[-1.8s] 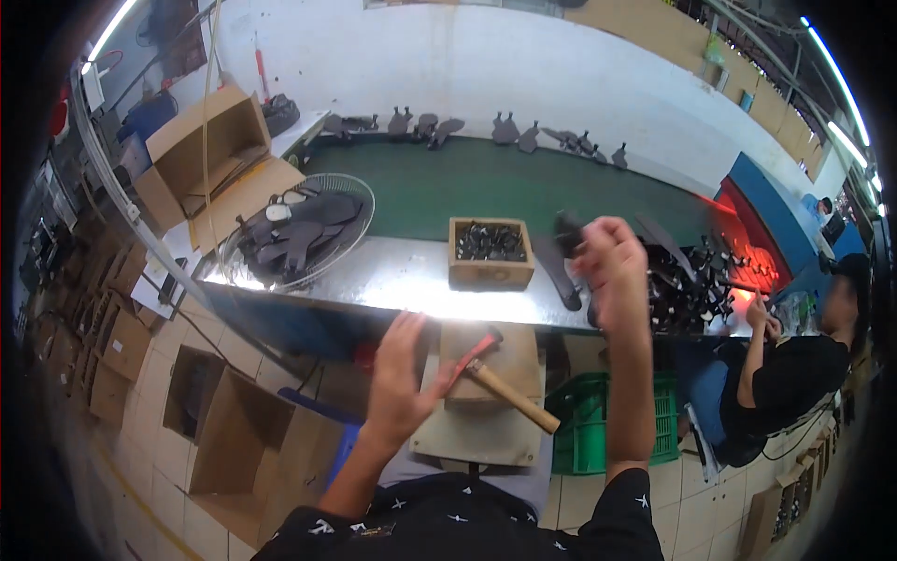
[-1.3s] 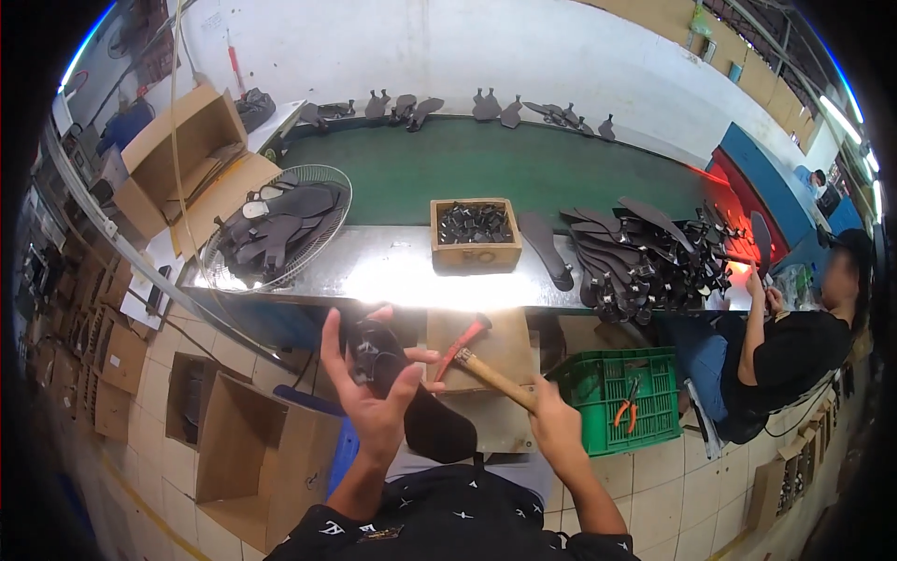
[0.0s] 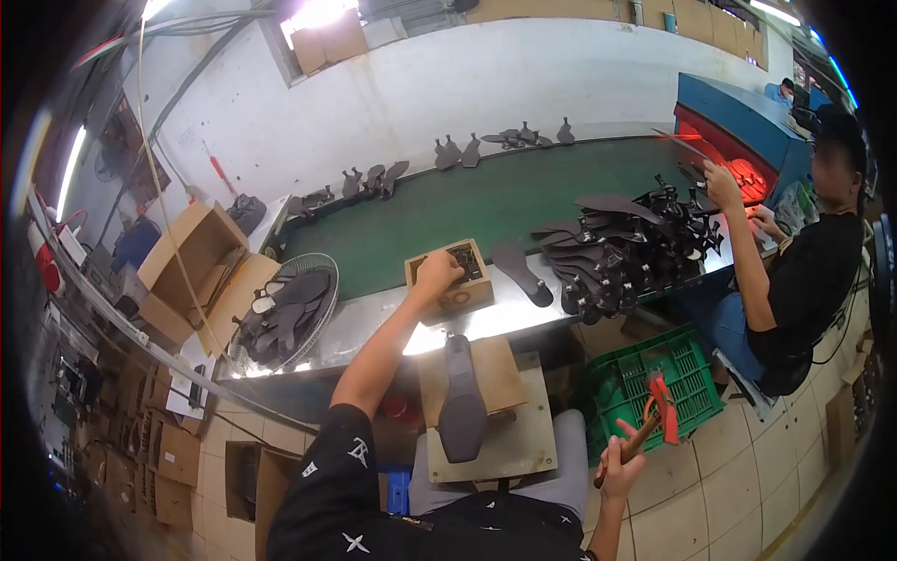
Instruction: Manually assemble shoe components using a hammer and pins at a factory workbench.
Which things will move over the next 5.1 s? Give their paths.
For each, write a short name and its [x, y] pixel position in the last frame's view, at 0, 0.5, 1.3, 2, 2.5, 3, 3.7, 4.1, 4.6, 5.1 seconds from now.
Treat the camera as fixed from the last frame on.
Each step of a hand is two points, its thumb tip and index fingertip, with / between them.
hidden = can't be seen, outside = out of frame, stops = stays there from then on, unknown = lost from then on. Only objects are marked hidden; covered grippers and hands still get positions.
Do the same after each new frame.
red-headed hammer with wooden handle: [646, 429] [598, 392] [565, 382] [525, 335] [467, 346] [466, 356] [488, 382] [494, 381] [535, 366] [480, 397]
dark high-heeled shoe sole: [461, 400] [461, 400] [461, 400] [470, 419] [478, 430] [478, 430] [482, 435] [485, 433] [490, 433] [455, 529]
small black heel tip with pin: hidden [488, 360] [492, 410] [489, 367] hidden hidden hidden hidden [476, 397] [480, 477]
left hand: [459, 272]/[455, 267] [478, 373]/[475, 367] [486, 430]/[488, 421] [462, 362]/[458, 355] [471, 379]/[464, 364] [473, 378]/[459, 363] [468, 378]/[468, 369] [476, 379]/[425, 331] [475, 408]/[478, 393] [472, 492]/[473, 502]
right hand: [612, 439]/[620, 422] [542, 418]/[547, 384] [500, 424]/[504, 409] [495, 375]/[496, 368] [475, 366]/[472, 355] [484, 371]/[474, 359] [494, 416]/[491, 383] [496, 414]/[494, 378] [522, 405]/[525, 368] [479, 493]/[461, 467]

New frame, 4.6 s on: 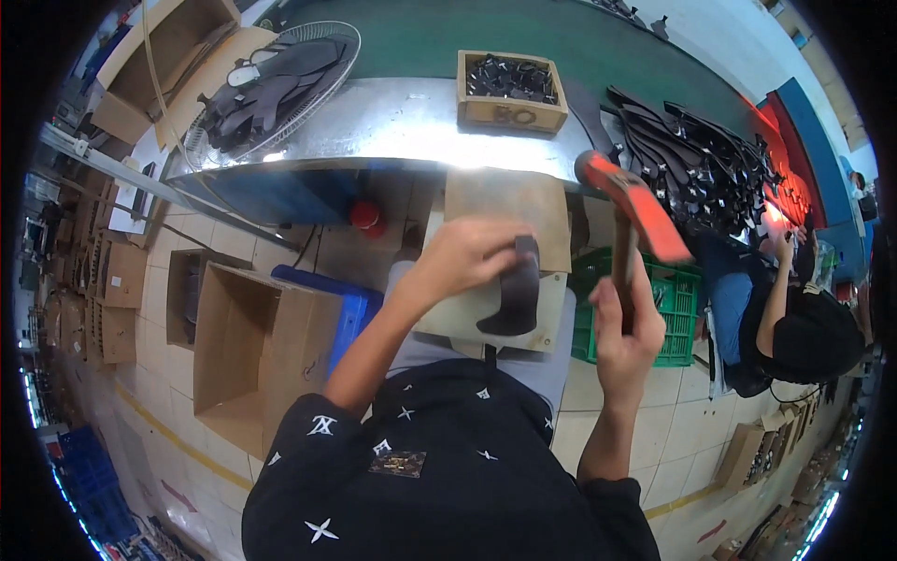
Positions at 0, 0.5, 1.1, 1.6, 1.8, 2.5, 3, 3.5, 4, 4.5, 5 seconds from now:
red-headed hammer with wooden handle: [625, 241] [521, 242] [521, 242] [521, 242] [521, 242] [567, 291] [645, 356] [646, 329] [667, 304] [582, 174] [527, 198]
dark high-heeled shoe sole: [519, 292] [509, 451] [474, 393] [294, 72] stops
dark high-heeled shoe sole: [596, 123] [596, 123] [596, 123] [604, 122] [578, 130] [500, 243] [512, 230] [512, 230] [512, 230] [510, 261] [504, 285]
small black heel tip with pin: [526, 243] [547, 373] hidden hidden hidden hidden hidden hidden hidden hidden hidden
small black heel tip with pin: hidden hidden hidden hidden hidden hidden hidden [544, 96] [575, 278] [531, 181] hidden
left hand: [521, 257]/[527, 238] [535, 394]/[517, 401] [493, 328]/[487, 349] [246, 128]/[234, 119] [499, 209]/[475, 137] [497, 191]/[484, 157] [497, 76]/[492, 73] [543, 92]/[539, 98] [555, 285]/[548, 264] [524, 192]/[524, 172] [518, 215]/[523, 189]
right hand: [603, 285]/[624, 241] [545, 398]/[526, 353] [552, 331]/[533, 292] [609, 138]/[624, 138] [604, 130]/[576, 139] [572, 329]/[584, 323] [625, 354]/[614, 355] [626, 325]/[620, 314] [589, 292]/[592, 271] [548, 195]/[546, 184] [539, 219]/[538, 198]

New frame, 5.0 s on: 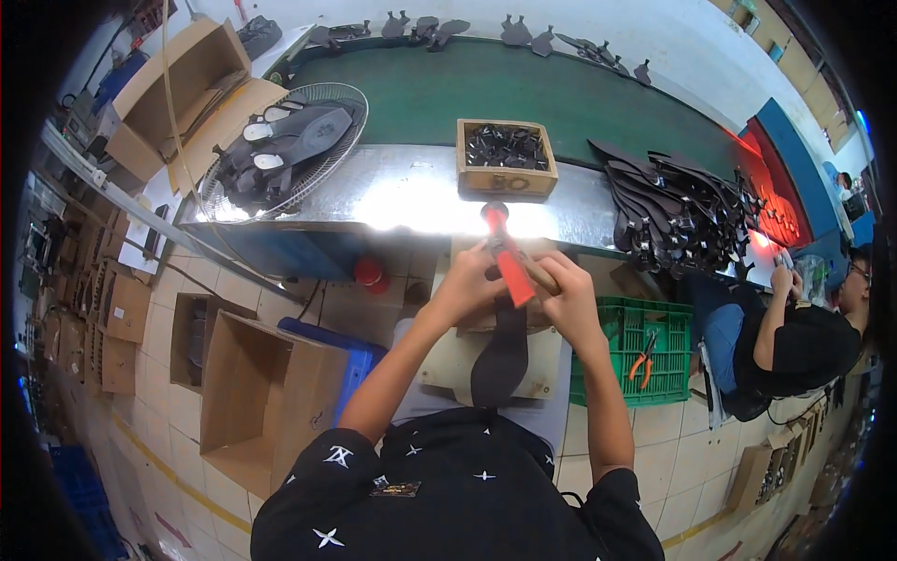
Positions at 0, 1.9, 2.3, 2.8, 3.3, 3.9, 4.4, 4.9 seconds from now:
red-headed hammer with wooden handle: [521, 264] [601, 288] [516, 301] [516, 301] [516, 301] [516, 301] [517, 303] [622, 425]
dark high-heeled shoe sole: [503, 344] [513, 352] [478, 478] [413, 494] [312, 138] stops
dark high-heeled shoe sole: hidden hidden hidden hidden hidden hidden [462, 336] [511, 305]
small black heel tip with pin: hidden [516, 298] [534, 421] [543, 480] hidden hidden hidden hidden
left hand: [514, 279]/[518, 256] [512, 310]/[512, 292] [522, 440]/[521, 442] [508, 509]/[526, 510] [179, 191]/[183, 191] [416, 202]/[401, 169] [480, 285]/[446, 228] [508, 175]/[503, 169]
right hand: [532, 283]/[531, 265] [583, 319]/[598, 282] [536, 429]/[517, 386] [536, 501]/[529, 461] [698, 225]/[699, 223] [668, 145]/[654, 115] [520, 337]/[558, 295] [596, 422]/[588, 434]

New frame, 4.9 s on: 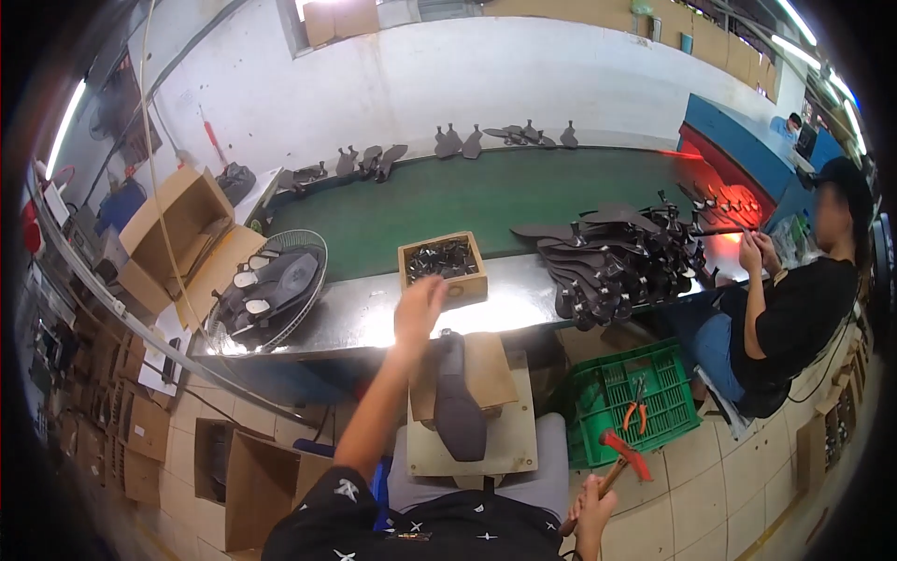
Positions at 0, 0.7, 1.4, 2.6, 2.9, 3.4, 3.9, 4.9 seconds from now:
red-headed hammer with wooden handle: [614, 473] [611, 441] [532, 404] [473, 336] [456, 353] [485, 364] [487, 368] [474, 384]
dark high-heeled shoe sole: [457, 400] [457, 400] [457, 400] [472, 421] [476, 424] [471, 420] [477, 424] [459, 534]
small black heel tip with pin: hidden hidden [462, 399] [457, 352] hidden hidden hidden [480, 482]
left hand: [440, 287]/[438, 282] [442, 255]/[438, 257] [452, 409]/[459, 409] [454, 365]/[449, 350] [456, 369]/[453, 349] [456, 368]/[453, 355] [462, 376]/[436, 332] [466, 504]/[486, 508]
right hand: [588, 477]/[584, 490] [589, 437]/[587, 455] [474, 424]/[478, 397] [463, 355]/[465, 346] [469, 358]/[461, 347] [481, 386]/[484, 361] [479, 386]/[474, 360] [484, 499]/[467, 469]

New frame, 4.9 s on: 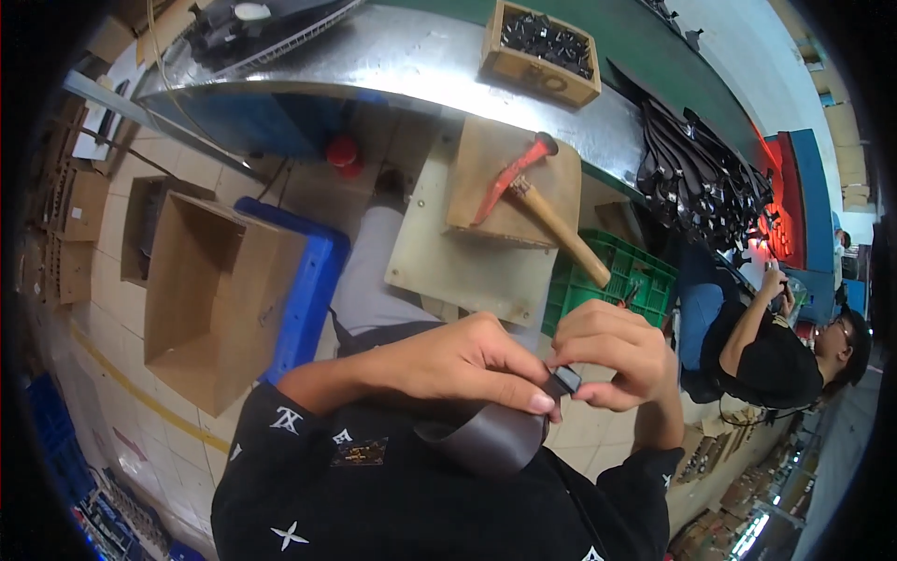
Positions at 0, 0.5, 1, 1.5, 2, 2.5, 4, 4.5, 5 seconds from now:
red-headed hammer with wooden handle: [542, 212] [542, 212] [542, 212] [542, 212] [542, 212] [542, 212] [542, 212] [542, 212] [562, 258]
dark high-heeled shoe sole: [493, 432] [456, 465] [440, 468] [495, 422] [504, 413] [509, 445] [476, 374] outside outside
small black heel tip with pin: [566, 379] [551, 431] [546, 455] [533, 344] [538, 338] [563, 382] [534, 297] hidden hidden
left hand: [544, 411]/[551, 412] [513, 459]/[523, 454] [505, 472]/[508, 469] [514, 378]/[512, 388] [530, 371]/[517, 375] [547, 409]/[537, 408] [522, 328]/[519, 325] [153, 61]/[152, 56] [595, 197]/[595, 103]
right hand: [563, 405]/[557, 355] [544, 460]/[540, 410] [537, 479]/[534, 428] [683, 295]/[649, 303] [653, 321]/[643, 321] [572, 394]/[563, 352] [573, 361]/[568, 304] [780, 203]/[781, 215] [676, 257]/[623, 183]

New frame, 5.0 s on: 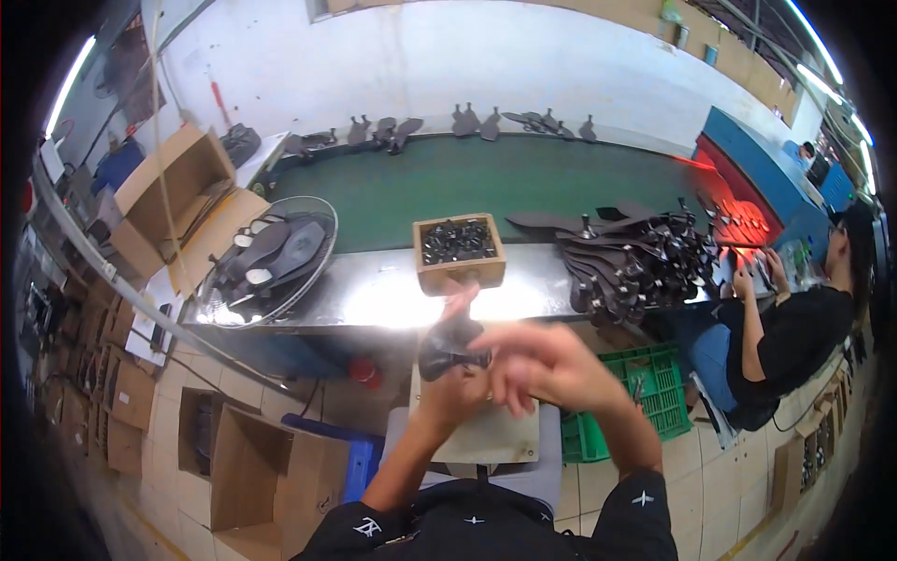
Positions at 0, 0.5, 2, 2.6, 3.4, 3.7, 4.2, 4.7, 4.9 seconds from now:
red-headed hammer with wooden handle: [540, 398] [571, 418] [566, 359] [517, 306] [494, 328] [486, 334] [499, 319] [491, 324] [525, 320]
dark high-heeled shoe sole: [451, 348] [465, 375] [470, 382] [480, 403] stops
small black heel tip with pin: hidden hidden [507, 378] [490, 323] hidden hidden hidden hidden [489, 334]
left hand: [494, 354]/[454, 305] [471, 345]/[449, 309] [499, 378]/[489, 346] [490, 341]/[488, 322] [491, 347]/[479, 336] [487, 345]/[475, 332] [487, 343]/[484, 327] [491, 346]/[483, 322] [489, 346]/[486, 328]
right hand: [507, 371]/[474, 345] [581, 444]/[591, 416] [511, 386]/[513, 378] [496, 331]/[498, 322] [500, 345]/[496, 331] [510, 344]/[494, 333] [494, 336]/[496, 326] [499, 340]/[498, 329] [509, 345]/[514, 327]

